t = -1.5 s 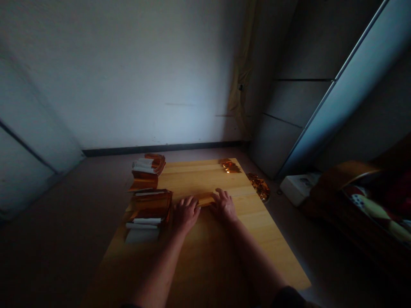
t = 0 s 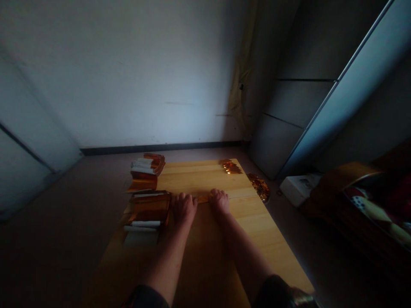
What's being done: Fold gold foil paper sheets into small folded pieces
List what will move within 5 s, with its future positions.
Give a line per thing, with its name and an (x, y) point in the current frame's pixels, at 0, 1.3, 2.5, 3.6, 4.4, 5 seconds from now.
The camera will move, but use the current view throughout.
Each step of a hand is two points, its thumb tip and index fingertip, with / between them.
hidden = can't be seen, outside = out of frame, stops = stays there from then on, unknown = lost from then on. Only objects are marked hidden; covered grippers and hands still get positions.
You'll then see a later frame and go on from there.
left hand: (195, 199)/(191, 201) (198, 200)/(195, 199) (192, 202)/(195, 198) (193, 207)/(196, 209) (197, 205)/(200, 206) (195, 201)/(197, 201)
right hand: (211, 196)/(211, 195) (209, 198)/(210, 198) (214, 198)/(212, 195) (211, 204)/(208, 206) (213, 202)/(211, 204) (213, 198)/(213, 200)

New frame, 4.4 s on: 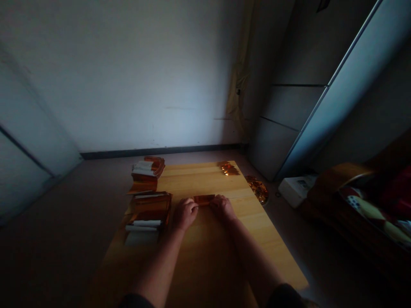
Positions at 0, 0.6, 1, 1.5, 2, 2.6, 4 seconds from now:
right hand: (211, 203)/(210, 205) (212, 200)/(212, 201) (213, 199)/(212, 202) (213, 199)/(212, 202) (212, 200)/(211, 202) (213, 200)/(211, 202) (202, 203)/(209, 199)

